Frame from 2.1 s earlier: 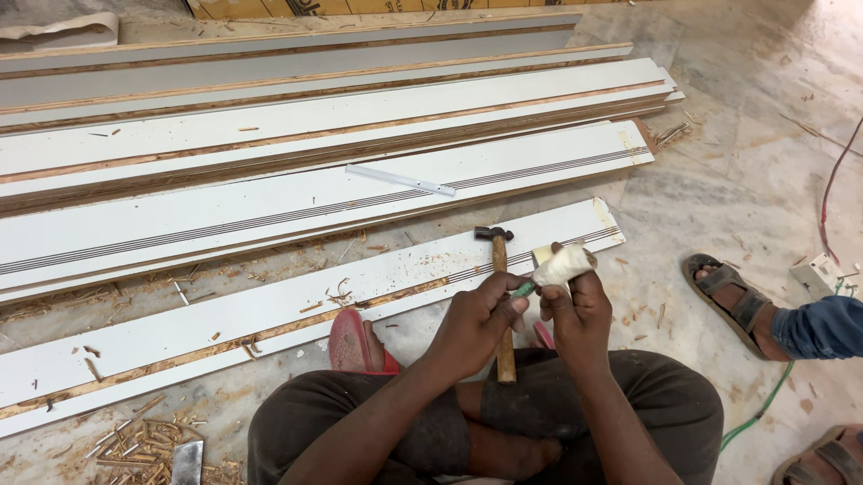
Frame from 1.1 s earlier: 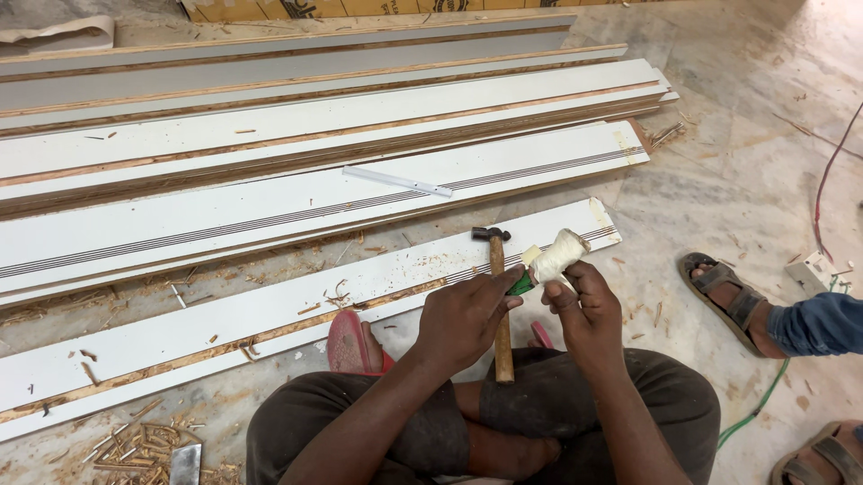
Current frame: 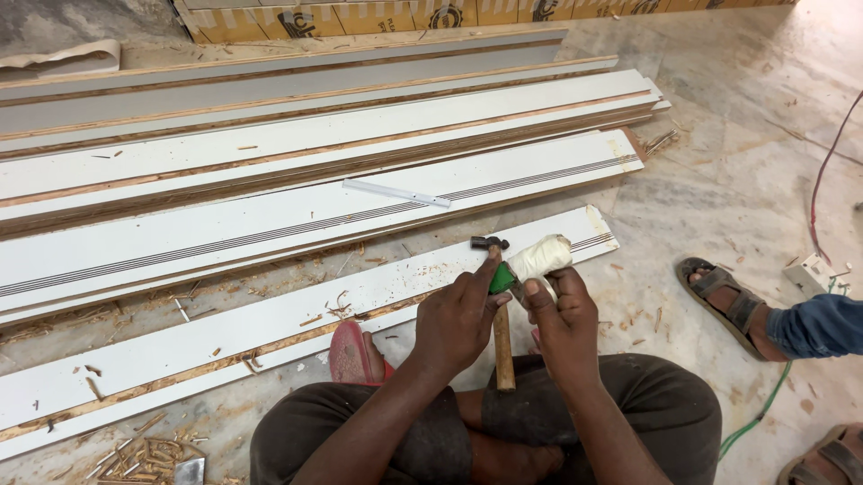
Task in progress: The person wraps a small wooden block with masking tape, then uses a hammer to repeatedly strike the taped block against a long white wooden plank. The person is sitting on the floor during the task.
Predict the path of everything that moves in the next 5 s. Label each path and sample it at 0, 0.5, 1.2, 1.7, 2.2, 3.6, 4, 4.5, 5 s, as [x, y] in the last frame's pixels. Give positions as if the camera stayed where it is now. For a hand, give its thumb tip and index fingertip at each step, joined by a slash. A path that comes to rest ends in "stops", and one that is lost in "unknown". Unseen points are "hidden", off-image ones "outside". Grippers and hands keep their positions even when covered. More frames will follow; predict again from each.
green-handled chisel with tape-wrapped wooden end: [514, 272] [527, 281] [524, 271] [529, 288] [526, 285] [524, 291] [532, 303] [522, 292] [520, 293]
roll of masking tape: [523, 261] [527, 257] [529, 266] [531, 273] [520, 272] hidden [520, 293] [551, 309] hidden
left hand: [506, 299]/[494, 253] [507, 288]/[509, 311] [511, 298]/[504, 261] [517, 305]/[518, 307] [516, 295]/[518, 291] [504, 287]/[522, 310] [513, 302]/[523, 322] [514, 296]/[508, 282] [502, 285]/[508, 298]
right hand: [530, 284]/[528, 272] [536, 288]/[538, 273] [543, 283]/[533, 270] [543, 290]/[540, 277] [542, 288]/[540, 277] [544, 291]/[541, 274] [544, 304]/[541, 274] [540, 305]/[539, 284] [529, 299]/[536, 291]

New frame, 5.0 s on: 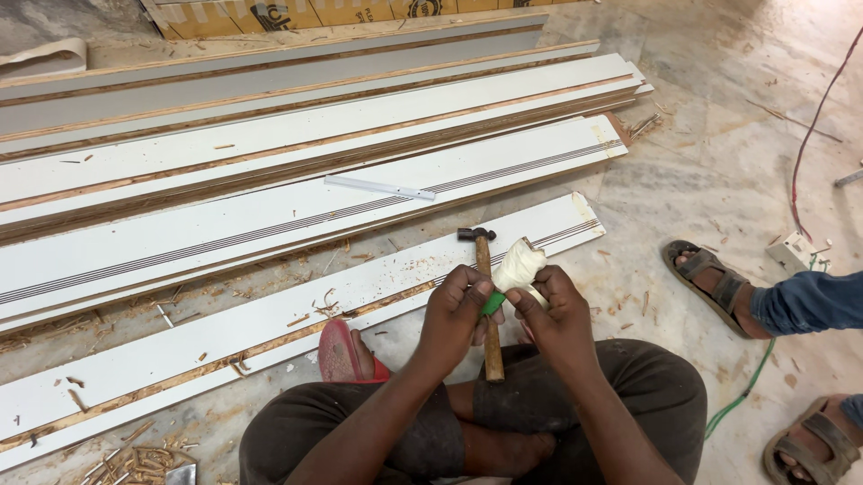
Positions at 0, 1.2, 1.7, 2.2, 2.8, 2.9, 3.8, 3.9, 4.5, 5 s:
green-handled chisel with tape-wrapped wooden end: [503, 287] [509, 279] [502, 264] [512, 283] [518, 301] [520, 306] [502, 284] [497, 281] [513, 301] [514, 319]
roll of masking tape: hidden [528, 301] [508, 342] [524, 311] [516, 289] [515, 286] [517, 329] [517, 334] [515, 314] [514, 298]
left hand: [484, 280]/[491, 292] [501, 293]/[495, 285] [487, 286]/[482, 268] [501, 301]/[494, 287] [499, 300]/[503, 308] [498, 304]/[504, 320] [507, 302]/[495, 272] [501, 300]/[488, 268] [499, 304]/[510, 310] [498, 304]/[512, 333]
right hand: [512, 292]/[519, 284] [520, 294]/[532, 285] [533, 306]/[517, 305] [518, 301]/[511, 301] [528, 308]/[525, 302] [530, 316]/[526, 285] [520, 306]/[513, 307] [522, 306]/[513, 314] [524, 307]/[527, 314] [531, 317]/[535, 280]

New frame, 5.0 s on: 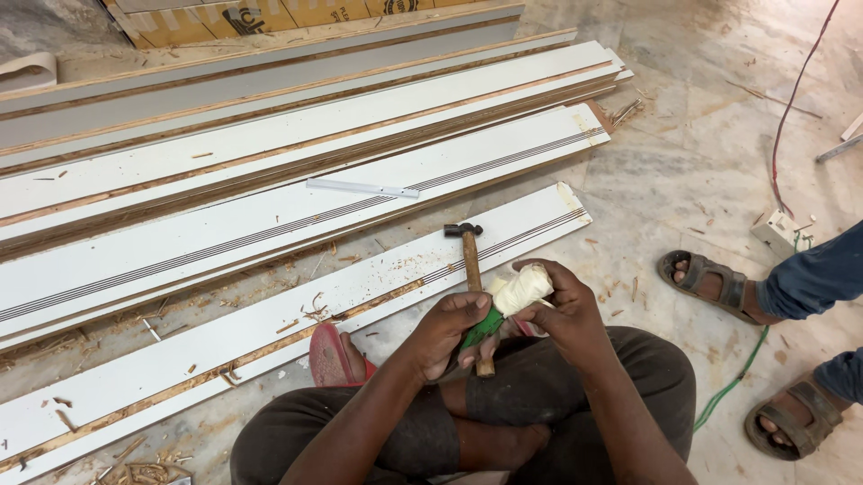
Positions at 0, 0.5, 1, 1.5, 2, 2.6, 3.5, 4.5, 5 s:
green-handled chisel with tape-wrapped wooden end: [500, 309] [494, 299] [507, 304] [497, 304] [496, 300] [494, 297] [495, 298] [493, 323] [486, 295]
roll of masking tape: [500, 287] [537, 317] [548, 275] [540, 312] [545, 307] [535, 311] [534, 316] [541, 315] [531, 307]
left hand: [484, 294]/[500, 322] [510, 316]/[508, 275] [500, 304]/[501, 298] [490, 288]/[493, 287] [486, 291]/[490, 302] [481, 292]/[486, 288] [508, 315]/[506, 272] [477, 297]/[492, 313] [511, 306]/[487, 280]
right hand: [518, 305]/[521, 267] [515, 307]/[522, 268] [534, 315]/[540, 284] [515, 312]/[515, 278] [527, 308]/[527, 282] [523, 301]/[514, 290] [521, 307]/[531, 276] [526, 332]/[515, 286] [513, 304]/[513, 281]

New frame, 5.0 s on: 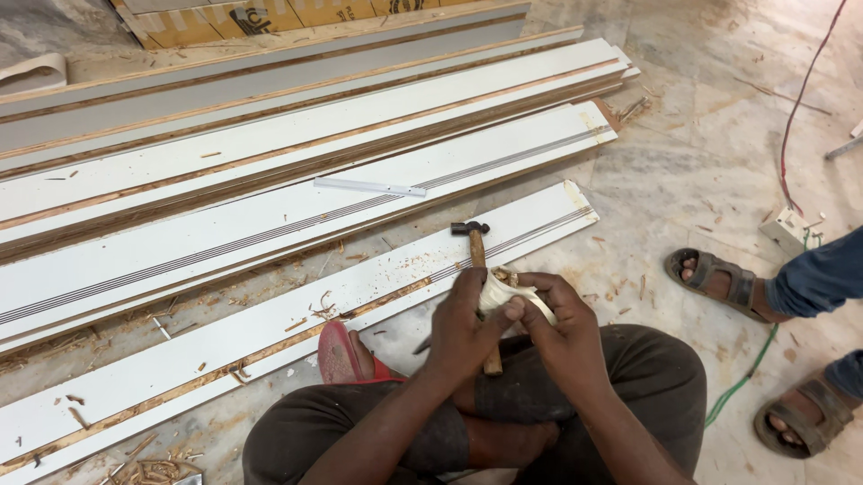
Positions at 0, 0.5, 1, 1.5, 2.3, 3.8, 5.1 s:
green-handled chisel with tape-wrapped wooden end: [491, 294] [477, 285] [488, 301] [470, 308] [468, 277] [445, 272] [391, 310]
roll of masking tape: [535, 306] [549, 312] [547, 310] [514, 320] [507, 313] [478, 322] [496, 237]
left hand: [516, 304]/[491, 280] [478, 284]/[475, 285] [482, 296]/[485, 296] [464, 275]/[463, 293] [493, 295]/[482, 248] [471, 280]/[461, 244] [482, 302]/[482, 282]
right hand: [517, 303]/[517, 280] [528, 318]/[530, 285] [525, 315]/[513, 287] [488, 326]/[477, 284] [516, 272]/[507, 267] [471, 303]/[468, 305] [509, 266]/[501, 266]

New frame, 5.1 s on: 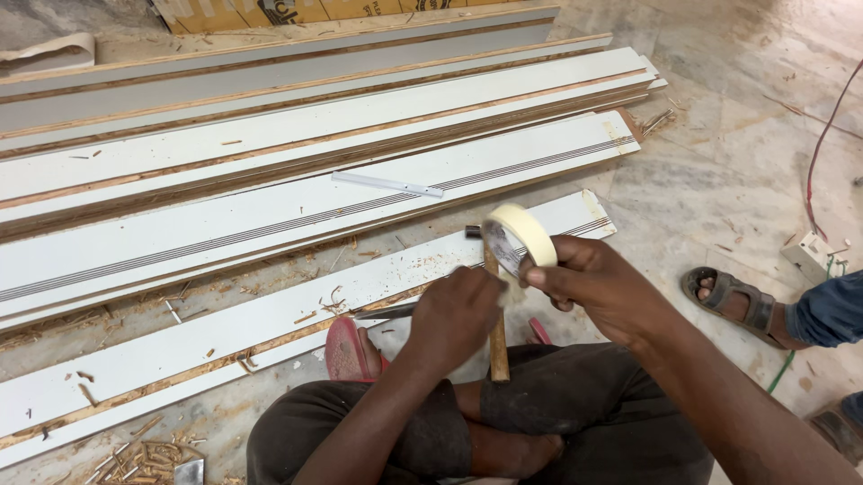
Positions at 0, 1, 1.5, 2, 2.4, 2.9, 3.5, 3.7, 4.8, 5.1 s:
green-handled chisel with tape-wrapped wooden end: [409, 310] [458, 261] [465, 257] [470, 258] [471, 266] [486, 296] [519, 323] [485, 287] [540, 331] [431, 324]
roll of masking tape: [519, 244] [517, 304] [509, 294] [529, 311] [517, 313] [526, 312] [528, 274] [522, 275] [531, 297] [525, 274]
left hand: [500, 308]/[502, 288] [478, 279]/[465, 226] [470, 273]/[466, 228] [483, 275]/[471, 229] [491, 281]/[478, 235] [509, 315]/[498, 277] [507, 339]/[517, 320] [490, 300]/[486, 279] [517, 347]/[534, 325] [513, 334]/[505, 315]
right hand: [531, 274]/[522, 273] [531, 332]/[526, 325] [530, 288]/[524, 261] [517, 282]/[503, 296] [508, 287]/[495, 293] [522, 297]/[509, 281] [546, 261]/[537, 249] [534, 299]/[543, 271] [542, 267]/[519, 281] [528, 290]/[521, 275]

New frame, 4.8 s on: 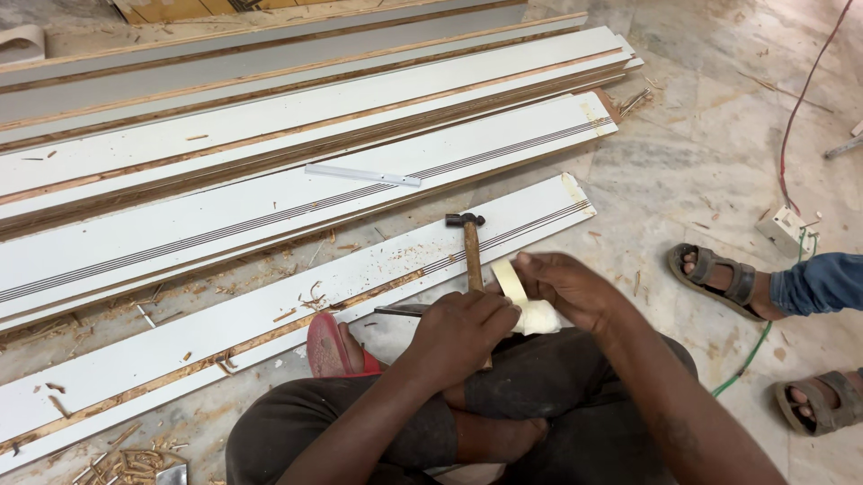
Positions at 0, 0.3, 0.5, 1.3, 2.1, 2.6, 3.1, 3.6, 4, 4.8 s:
green-handled chisel with tape-wrapped wooden end: [519, 318] [412, 315] [470, 289] [479, 297] [485, 287] [481, 277] [482, 298] [488, 292] [505, 323] [462, 289]
roll of masking tape: [511, 284] [503, 262] [506, 284] hidden hidden [513, 333] [508, 336] [521, 312] [515, 286] [500, 274]
left hand: [497, 335]/[513, 312] [494, 321]/[485, 303] [481, 304]/[465, 283] [493, 314]/[488, 265] [507, 304]/[494, 268] [491, 285]/[483, 255] [501, 317]/[498, 273] [502, 300]/[494, 264] [512, 335]/[505, 313] [482, 296]/[464, 274]
right hand: [521, 253]/[499, 269] [507, 278]/[500, 263] [516, 294]/[508, 294] [505, 305]/[503, 277] [510, 294]/[504, 301] [510, 297]/[498, 305] [503, 305]/[495, 305] [509, 312]/[504, 291] [526, 325]/[506, 261] [509, 307]/[508, 274]

